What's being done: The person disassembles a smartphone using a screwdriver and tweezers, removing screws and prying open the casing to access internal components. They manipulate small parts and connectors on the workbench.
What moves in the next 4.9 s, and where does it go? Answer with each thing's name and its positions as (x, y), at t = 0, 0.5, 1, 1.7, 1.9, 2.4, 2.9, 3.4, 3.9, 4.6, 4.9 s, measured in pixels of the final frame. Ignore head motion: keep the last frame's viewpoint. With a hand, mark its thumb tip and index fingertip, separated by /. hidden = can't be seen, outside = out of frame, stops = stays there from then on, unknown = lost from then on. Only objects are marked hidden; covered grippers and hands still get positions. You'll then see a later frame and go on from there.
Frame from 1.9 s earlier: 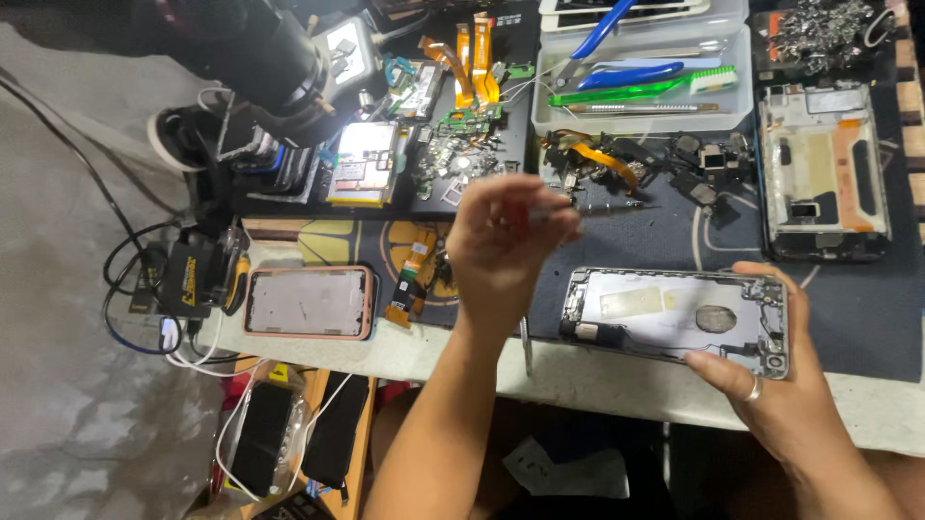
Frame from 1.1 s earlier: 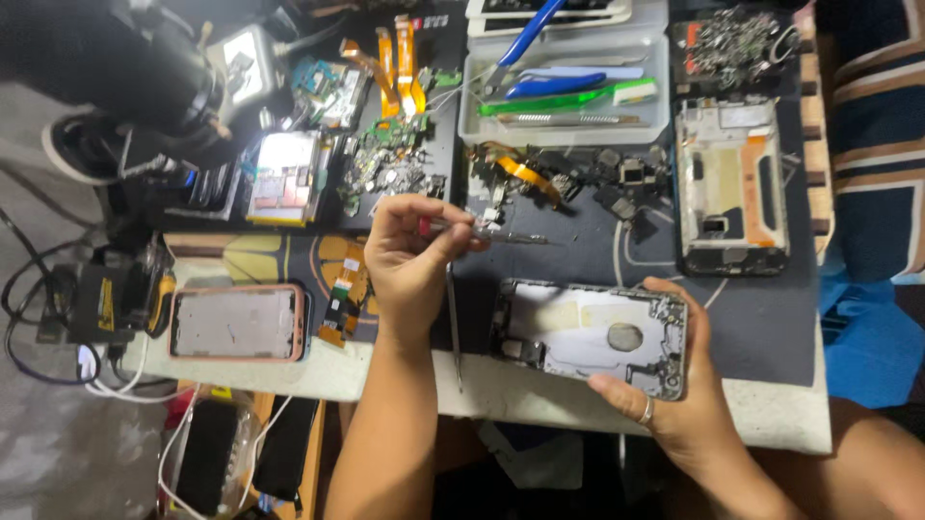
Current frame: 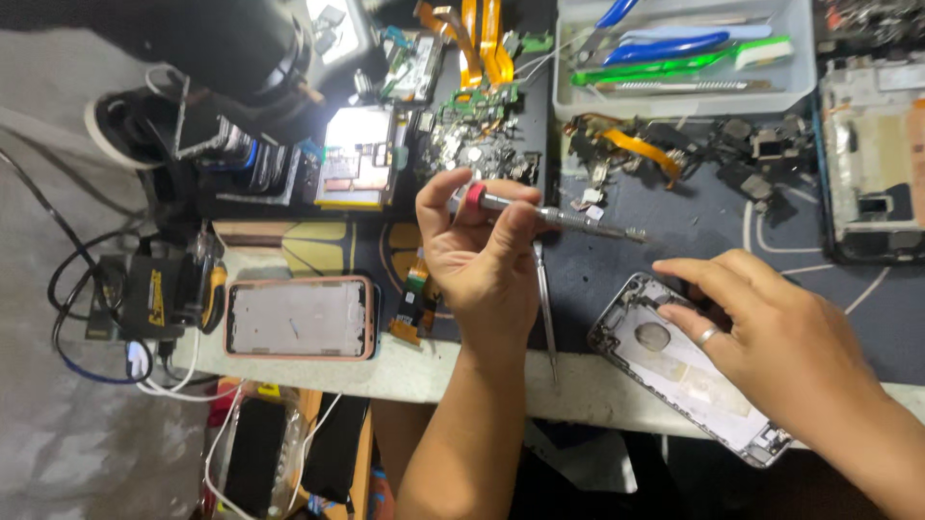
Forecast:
open silver phone housing: (691, 371) (686, 385) (686, 385) (701, 362) (711, 367) (707, 361) (714, 365) (695, 351) (700, 358) (688, 354) (681, 353)
silver precision screwdriver with red cap: (554, 217) (532, 207) (513, 199) (538, 218) (589, 237) (641, 261) (630, 267) (622, 263) (567, 276) (572, 302) (562, 297)
left hand: (513, 211)/(466, 173) (479, 204)/(439, 175) (449, 208)/(405, 185) (512, 214)/(462, 191) (590, 230)/(542, 207) (661, 261)/(645, 236) (649, 260)/(642, 246) (644, 256)/(633, 245) (580, 269)/(539, 261) (588, 307)/(548, 274) (582, 306)/(529, 273)
right hand: (668, 321)/(669, 273) (606, 289)/(603, 265) (549, 284)/(566, 267) (729, 436)/(702, 334) (736, 447)/(697, 338) (740, 454)/(703, 343) (707, 428)/(702, 320) (660, 407)/(654, 313) (664, 406)/(659, 320) (668, 413)/(659, 324) (669, 417)/(662, 329)

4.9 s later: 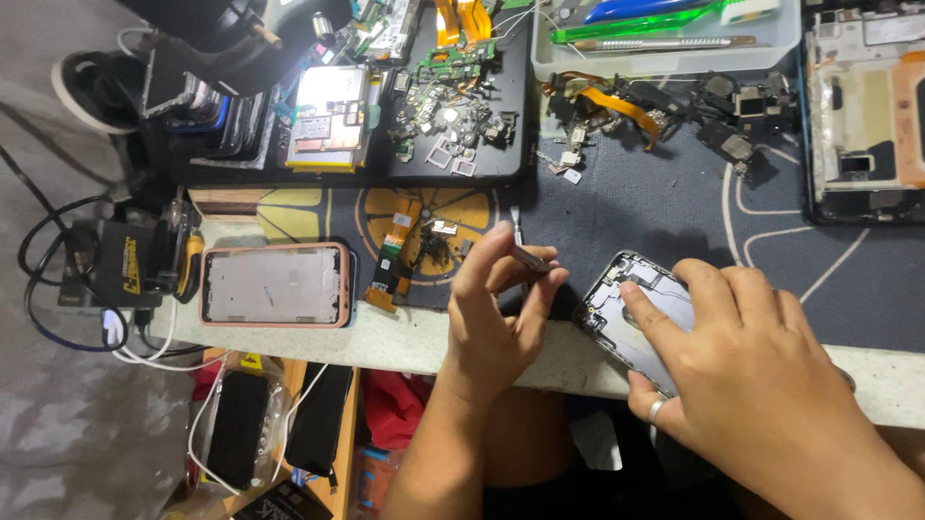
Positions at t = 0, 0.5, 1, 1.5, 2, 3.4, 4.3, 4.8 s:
silver precision screwdriver with red cap: (533, 261) (561, 273) (567, 267) (573, 264) (524, 286) (535, 314) (549, 298) (551, 309)
left hand: (556, 273)/(498, 235) (577, 280)/(530, 271) (581, 280)/(537, 261) (586, 275)/(544, 252) (546, 285)/(489, 275) (559, 309)/(506, 304) (582, 297)/(559, 290) (588, 309)/(558, 305)

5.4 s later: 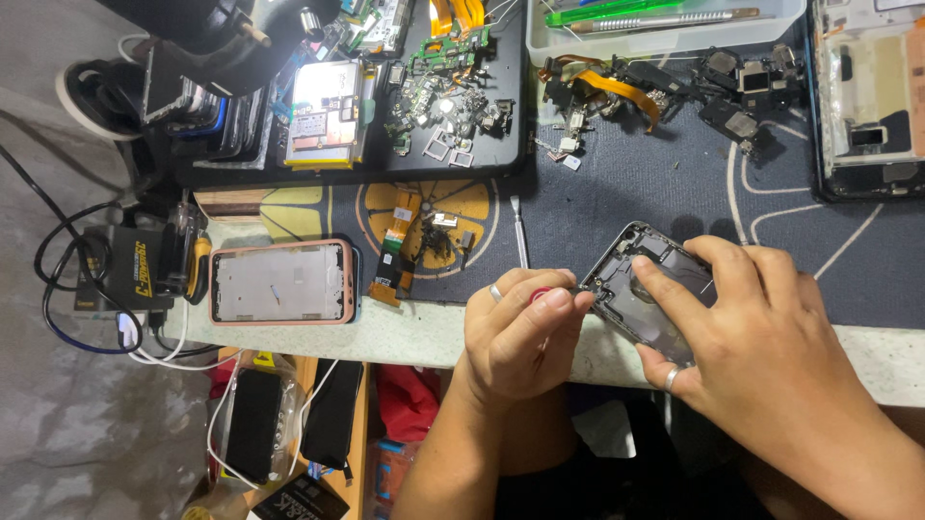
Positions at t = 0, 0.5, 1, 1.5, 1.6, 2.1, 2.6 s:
silver precision screwdriver with red cap: (552, 295) (556, 295) (559, 294) (571, 292) (563, 292) (541, 305) (551, 299)
left hand: (589, 296)/(562, 287) (589, 296)/(561, 290) (587, 297)/(568, 287) (600, 302)/(582, 286) (585, 299)/(571, 284) (570, 301)/(527, 304) (582, 297)/(546, 293)

